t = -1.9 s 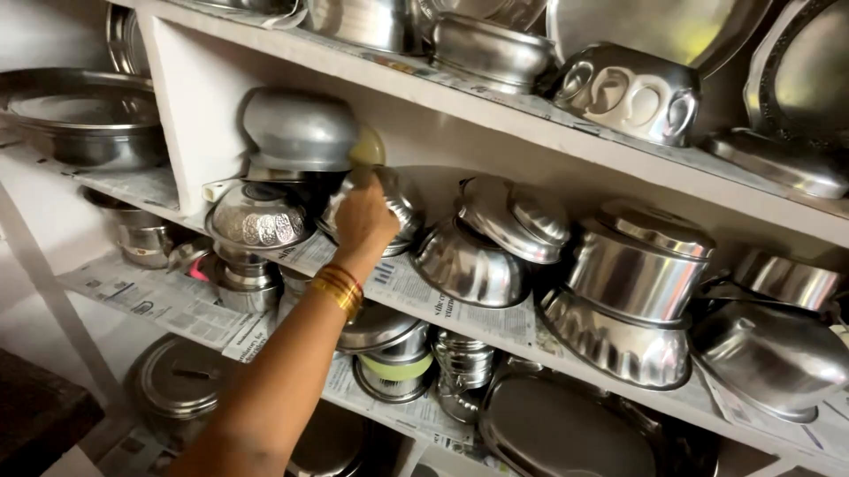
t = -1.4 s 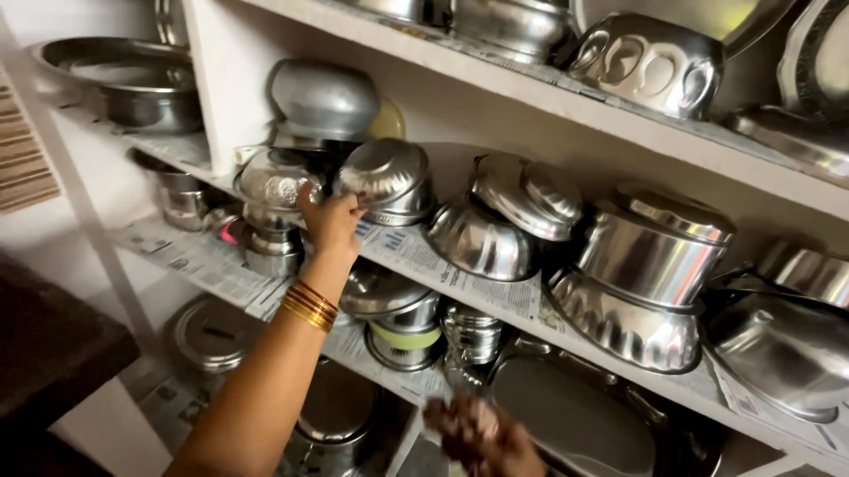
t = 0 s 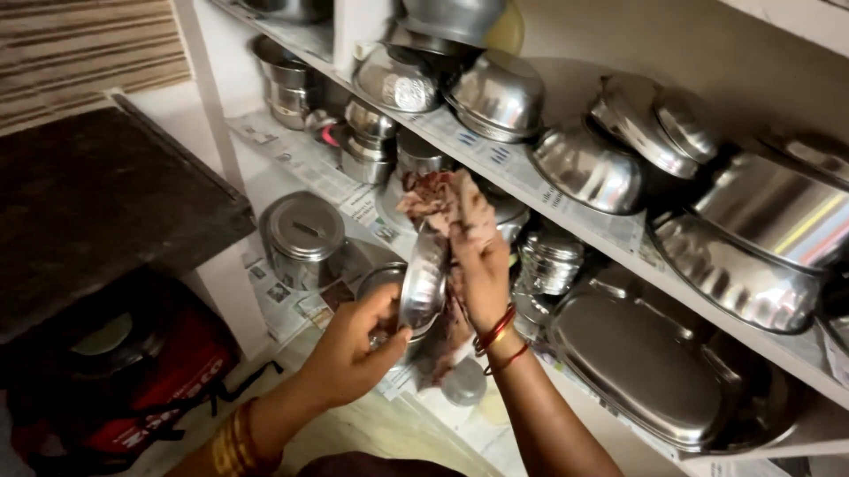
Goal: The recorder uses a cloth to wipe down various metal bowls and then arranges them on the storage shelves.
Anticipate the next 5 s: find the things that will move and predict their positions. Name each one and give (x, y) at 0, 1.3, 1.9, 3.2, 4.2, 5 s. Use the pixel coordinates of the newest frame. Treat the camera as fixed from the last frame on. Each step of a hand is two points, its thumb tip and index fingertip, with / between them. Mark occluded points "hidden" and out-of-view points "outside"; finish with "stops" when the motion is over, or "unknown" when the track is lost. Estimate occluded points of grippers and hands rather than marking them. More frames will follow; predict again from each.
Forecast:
small fluted steel bowl: (423, 281) hidden (333, 268) (264, 238) (254, 234) (279, 284)
pink patterned cloth: (448, 225) (321, 288) (387, 224) (272, 269) (278, 279) (306, 218)
left hand: (411, 339)/(425, 303) (333, 316)/(347, 301) (317, 314)/(337, 294) (241, 265)/(278, 252) (217, 253)/(254, 241) (255, 274)/(282, 271)
right hand: (459, 230)/(456, 199) (342, 295)/(338, 256) (374, 235)/(380, 208) (276, 314)/(265, 266) (279, 319)/(283, 266) (305, 245)/(310, 198)

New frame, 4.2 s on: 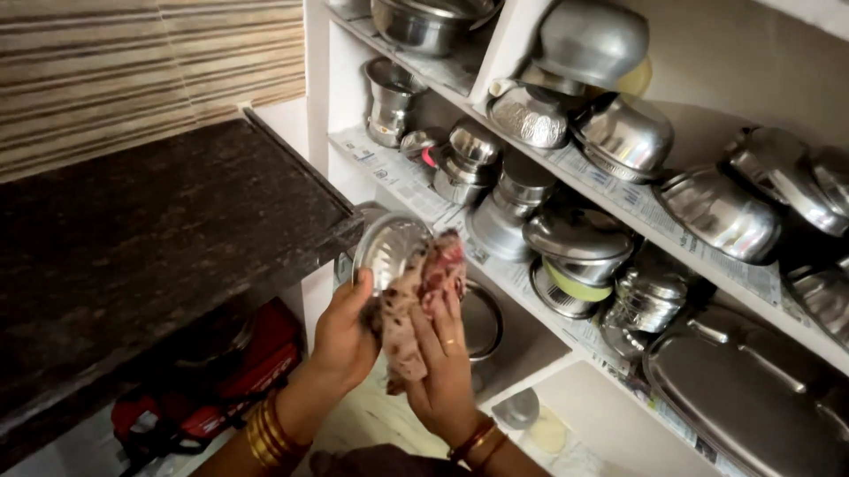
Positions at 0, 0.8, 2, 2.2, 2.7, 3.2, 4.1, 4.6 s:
small fluted steel bowl: (394, 258) (402, 307) (376, 310) (377, 307) (368, 300) (386, 312) (371, 343) (401, 332)
pink patterned cloth: (418, 305) (443, 248) (367, 304) (358, 330) (369, 321) (399, 350) (379, 333) (390, 334)
left hand: (362, 273)/(393, 265) (382, 295)/(404, 294) (338, 284)/(353, 257) (337, 290)/(353, 261) (347, 285)/(356, 254) (360, 289)/(364, 275) (348, 313)/(377, 286) (366, 309)/(398, 290)
right hand: (416, 345)/(425, 293) (440, 274)/(449, 229) (353, 357)/(353, 313) (357, 360)/(347, 333) (360, 342)/(366, 313) (413, 371)/(399, 350) (382, 360)/(389, 320) (381, 352)/(386, 313)

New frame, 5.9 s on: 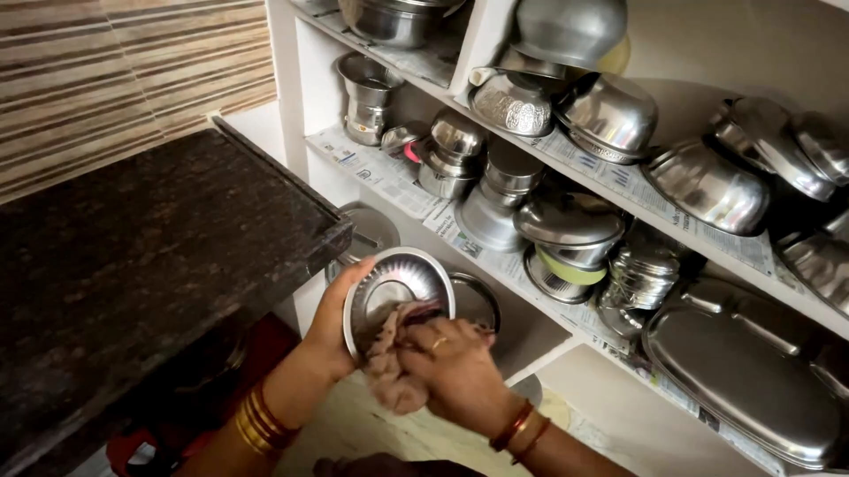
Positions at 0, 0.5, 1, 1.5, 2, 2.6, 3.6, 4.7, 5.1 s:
small fluted steel bowl: (398, 305) (405, 318) (426, 317) (435, 323) (450, 318) (421, 313) (650, 81) (660, 99) (660, 99)
pink patterned cloth: (395, 360) (402, 370) (403, 364) (409, 362) (417, 352) (431, 372) (662, 108) (455, 404) (472, 419)
left hand: (369, 259)/(403, 268) (375, 273)/(412, 286) (382, 289)/(431, 322) (391, 300)/(430, 311) (401, 302)/(436, 317) (381, 281)/(423, 291) (335, 309)/(377, 305) (332, 302)/(368, 301) (354, 288)/(383, 290)
right hand: (413, 383)/(400, 349) (424, 395)/(407, 364) (420, 395)/(403, 349) (412, 386)/(410, 345) (419, 378)/(414, 327) (439, 404)/(437, 356) (670, 138)/(679, 105) (450, 440)/(451, 406) (472, 444)/(479, 421)

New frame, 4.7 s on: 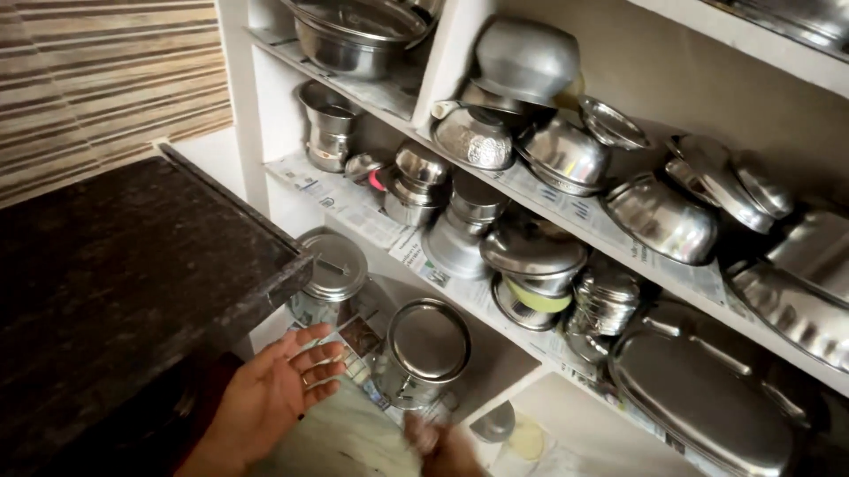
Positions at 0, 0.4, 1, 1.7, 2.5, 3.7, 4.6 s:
pink patterned cloth: (424, 429) (445, 441) (480, 268) (494, 242) (436, 336) (413, 345) (377, 334)
straight-sided steel bowl: (475, 199) (475, 199) (475, 199) (434, 232) (378, 277) (359, 339) (361, 336)
left hand: (287, 337)/(327, 332) (311, 319)/(343, 318) (416, 230)/(426, 233) (439, 188)/(435, 193) (366, 288)/(370, 278) (374, 398)/(383, 387) (375, 385)/(391, 360)
right hand: (421, 468)/(421, 432) (446, 468)/(452, 443) (478, 274)/(486, 249) (493, 227)/(497, 206) (447, 337)/(432, 305) (398, 301)/(387, 290) (379, 326)/(388, 292)

